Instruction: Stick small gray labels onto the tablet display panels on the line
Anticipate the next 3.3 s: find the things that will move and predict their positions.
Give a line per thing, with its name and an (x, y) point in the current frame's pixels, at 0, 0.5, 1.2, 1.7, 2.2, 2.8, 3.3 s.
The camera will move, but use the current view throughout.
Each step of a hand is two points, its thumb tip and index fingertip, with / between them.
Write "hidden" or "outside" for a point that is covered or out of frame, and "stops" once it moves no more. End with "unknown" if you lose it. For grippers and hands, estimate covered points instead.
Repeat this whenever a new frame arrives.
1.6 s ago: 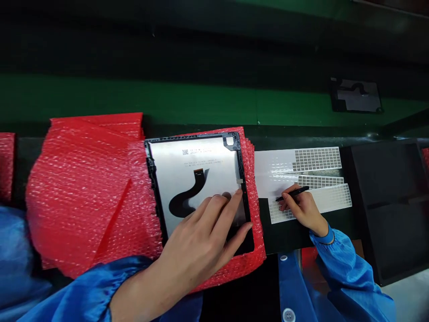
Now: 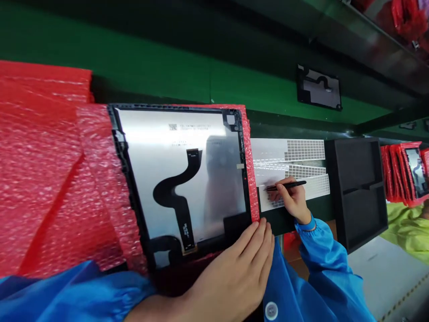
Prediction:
black tweezers: (286, 185) (286, 185) (286, 181) (194, 141) (154, 135) (160, 136) (206, 134)
small gray label: hidden hidden hidden (137, 172) (124, 165) stops
left hand: (262, 274)/(272, 244) (268, 225)/(270, 210) (262, 233)/(267, 222) (217, 230)/(211, 194) (198, 223)/(198, 184) (195, 223)/(200, 184) (127, 198)/(125, 199)
right hand: (277, 185)/(276, 187) (276, 182)/(276, 186) (279, 178)/(280, 184) (147, 134)/(183, 151) (112, 134)/(148, 149) (121, 138)/(149, 147) (166, 127)/(190, 148)

